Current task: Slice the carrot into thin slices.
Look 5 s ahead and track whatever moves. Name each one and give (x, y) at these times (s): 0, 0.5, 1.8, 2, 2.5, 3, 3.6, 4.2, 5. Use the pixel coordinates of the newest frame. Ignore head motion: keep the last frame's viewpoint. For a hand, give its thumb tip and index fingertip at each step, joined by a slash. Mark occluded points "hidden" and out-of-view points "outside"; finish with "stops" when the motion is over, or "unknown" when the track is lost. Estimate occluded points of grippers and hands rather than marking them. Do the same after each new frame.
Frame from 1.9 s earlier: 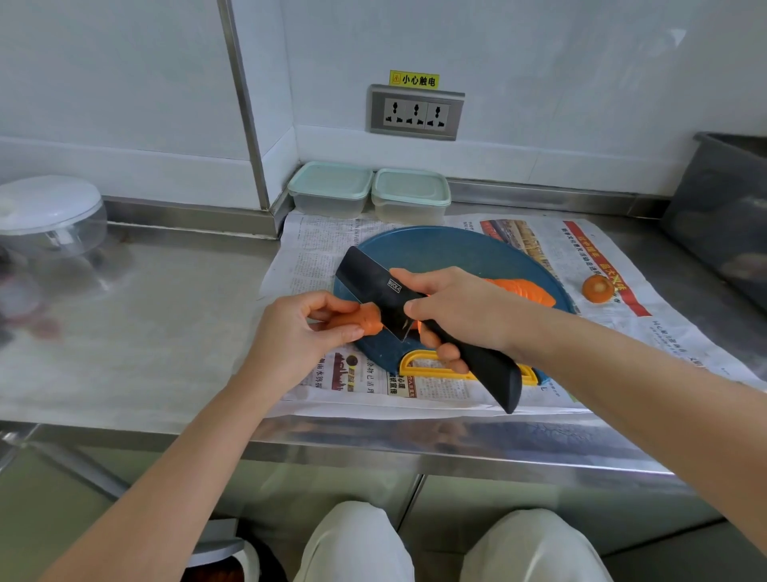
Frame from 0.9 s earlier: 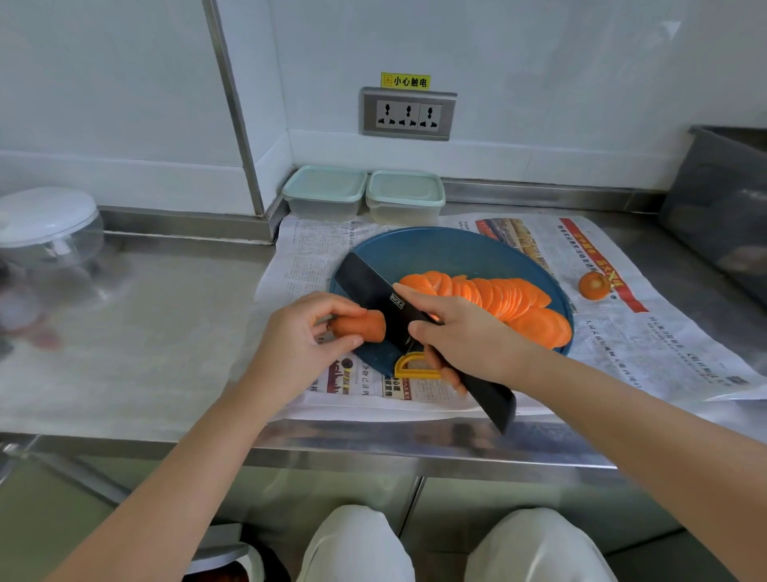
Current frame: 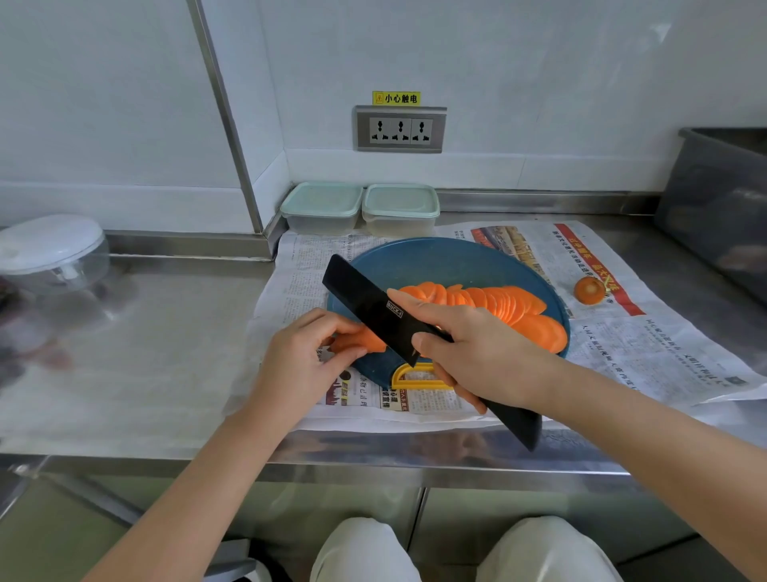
black kitchen knife: (399, 323) (401, 321) (403, 324) (401, 323) (389, 324) (385, 321) (384, 320) (394, 315) (368, 325)
right hand: (419, 330)/(387, 281) (420, 330)/(388, 281) (421, 331)/(389, 283) (418, 329)/(383, 284) (404, 329)/(374, 285) (398, 319)/(372, 282) (399, 325)/(374, 286) (413, 321)/(379, 278) (382, 335)/(357, 294)

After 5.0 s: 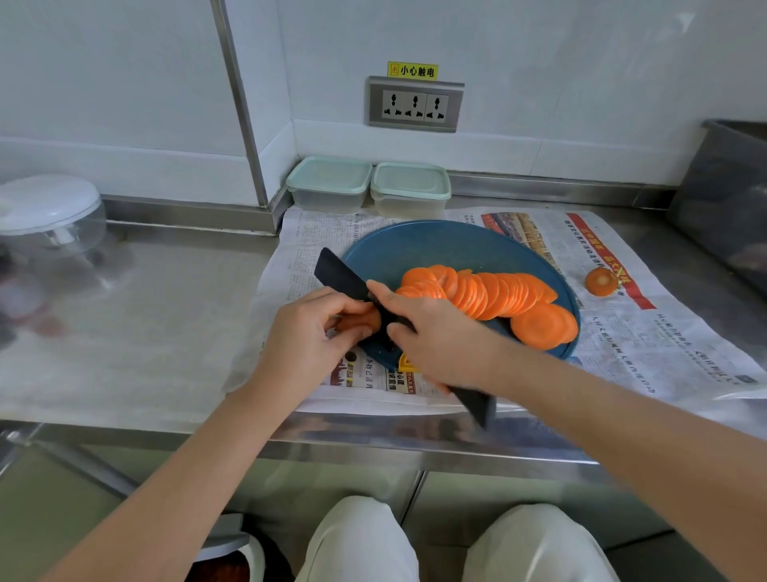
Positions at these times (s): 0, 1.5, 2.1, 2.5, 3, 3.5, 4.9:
black kitchen knife: (376, 305) (402, 300) (401, 298) (401, 298) (399, 300) (386, 301) (393, 292)
right hand: (391, 316)/(366, 272) (427, 295)/(444, 337) (427, 293)/(441, 335) (427, 292)/(439, 335) (422, 293)/(438, 337) (414, 287)/(425, 318) (416, 292)/(429, 332)

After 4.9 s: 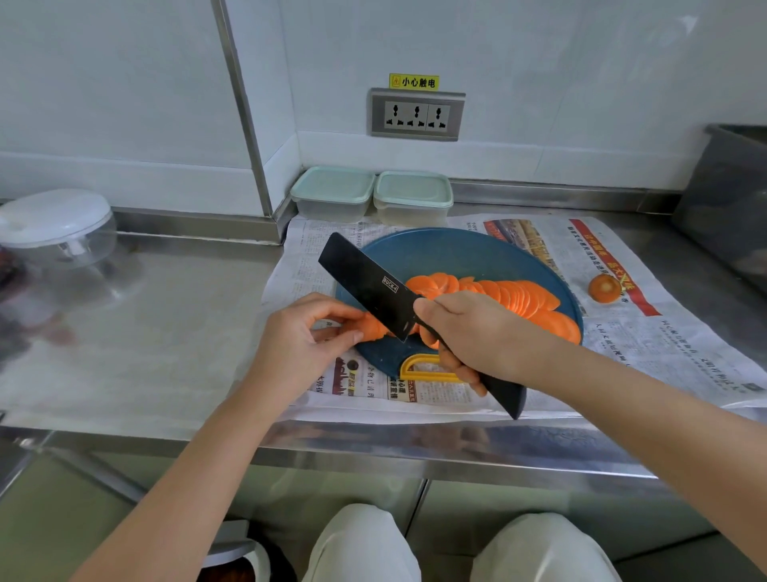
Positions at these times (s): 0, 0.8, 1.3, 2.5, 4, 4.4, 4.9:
black kitchen knife: (393, 302) (391, 311) (374, 312) (382, 310) (370, 313) (385, 310) (391, 305)
right hand: (417, 302)/(429, 341) (418, 305)/(430, 341) (396, 308)/(409, 343) (419, 298)/(425, 334) (396, 309)/(402, 340) (414, 308)/(424, 344) (416, 303)/(427, 342)

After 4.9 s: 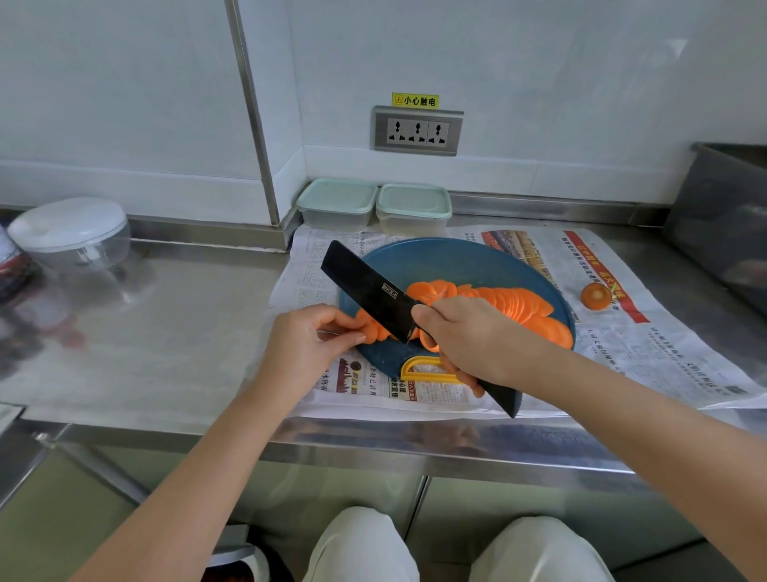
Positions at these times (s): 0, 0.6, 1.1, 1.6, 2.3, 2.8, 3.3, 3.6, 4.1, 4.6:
black kitchen knife: (393, 307) (386, 312) (382, 313) (368, 318) (383, 314) (390, 314) (387, 315) (376, 324) (388, 307) (384, 311)
left hand: (363, 339)/(363, 327) (361, 339)/(363, 328) (361, 342)/(363, 331) (361, 341)/(365, 329) (359, 343)/(368, 328) (357, 341)/(365, 330) (358, 340)/(364, 331) (362, 341)/(368, 330) (358, 341)/(361, 334) (350, 341)/(340, 349)
right hand: (416, 306)/(427, 342) (411, 310)/(415, 338) (405, 311)/(409, 341) (390, 324)/(394, 335) (411, 307)/(409, 332) (412, 314)/(425, 350) (414, 313)/(418, 347) (400, 325)/(410, 360) (410, 306)/(418, 342) (409, 306)/(420, 345)

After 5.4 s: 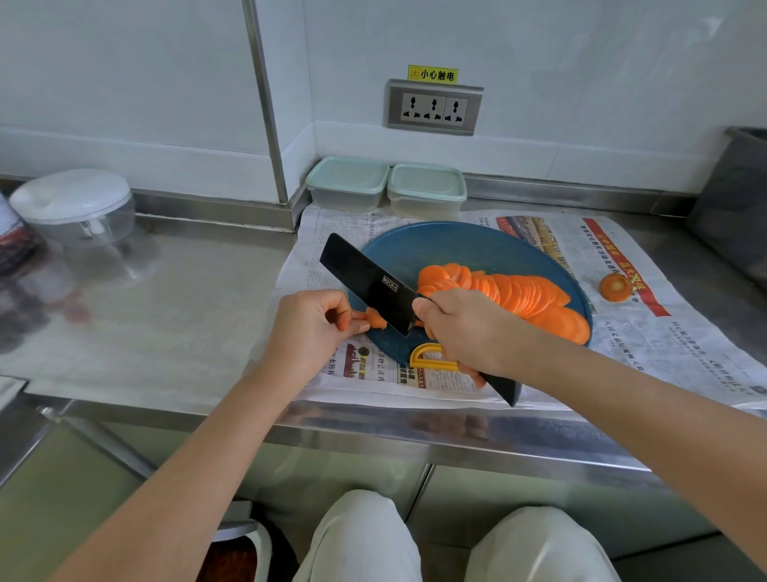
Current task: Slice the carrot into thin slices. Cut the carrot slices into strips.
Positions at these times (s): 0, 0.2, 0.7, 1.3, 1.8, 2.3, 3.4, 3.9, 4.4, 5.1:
black kitchen knife: (393, 299) (391, 300) (386, 301) (396, 291) (390, 301) (384, 306) (451, 265) (509, 281) (551, 275) (593, 274)
pile of carrot slices: (499, 290) (499, 290) (499, 290) (499, 290) (499, 290) (499, 290) (499, 290) (499, 290) (499, 290) (523, 307)
small round carrot slice: hidden hidden hidden hidden hidden hidden (385, 346) (383, 364) (381, 322) hidden
left hand: (362, 322)/(339, 332) (362, 323)/(339, 332) (360, 322)/(336, 332) (361, 323)/(341, 332) (362, 322)/(334, 331) (361, 322)/(332, 329) (367, 325)/(367, 320) (398, 381)/(396, 356) (382, 317)/(383, 316) (447, 285)/(391, 263)
right hand: (423, 288)/(426, 323) (422, 290)/(421, 325) (407, 298)/(418, 330) (422, 291)/(419, 327) (415, 301)/(427, 333) (408, 307)/(417, 341) (477, 265)/(484, 307) (529, 281)/(537, 325) (571, 282)/(576, 322) (610, 281)/(607, 320)

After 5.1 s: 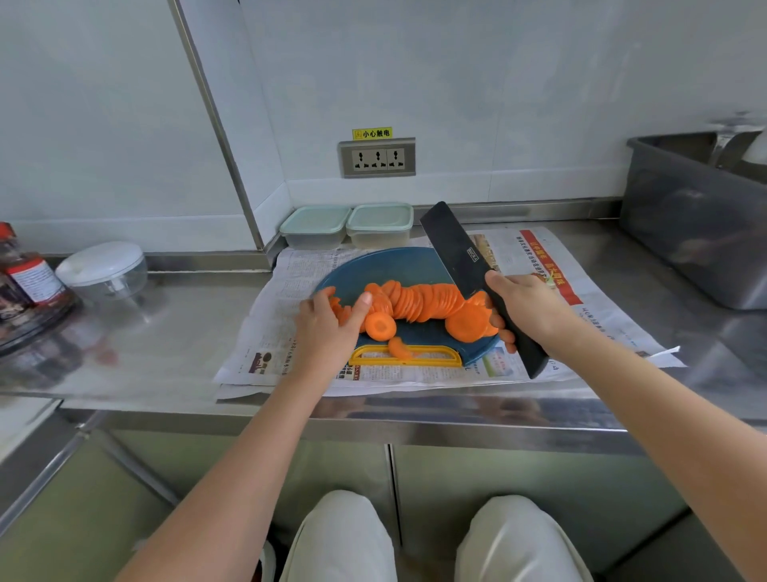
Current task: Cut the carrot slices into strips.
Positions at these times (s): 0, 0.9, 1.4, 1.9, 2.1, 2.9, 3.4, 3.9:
black kitchen knife: (473, 272) (487, 299) (477, 277) (457, 246) (458, 244) (454, 256) (444, 244) (429, 240)
pile of carrot slices: (413, 304) (420, 300) (418, 290) (415, 264) (414, 261) (390, 265) stops
oblong carrot slice: (399, 349) (399, 349) (399, 349) (399, 349) (399, 349) (402, 349) (347, 272) (340, 297)
left hand: (369, 295)/(334, 285) (410, 318)/(381, 268) (410, 306)/(384, 262) (406, 279)/(376, 245) (405, 273)/(378, 245) (401, 346)/(400, 338) (347, 287)/(342, 280) (313, 349)/(317, 339)
right hand: (488, 277)/(489, 307) (457, 332)/(499, 288) (448, 310)/(484, 301) (441, 280)/(465, 265) (438, 272)/(464, 259) (447, 272)/(468, 281) (440, 261)/(457, 267) (425, 255)/(439, 256)

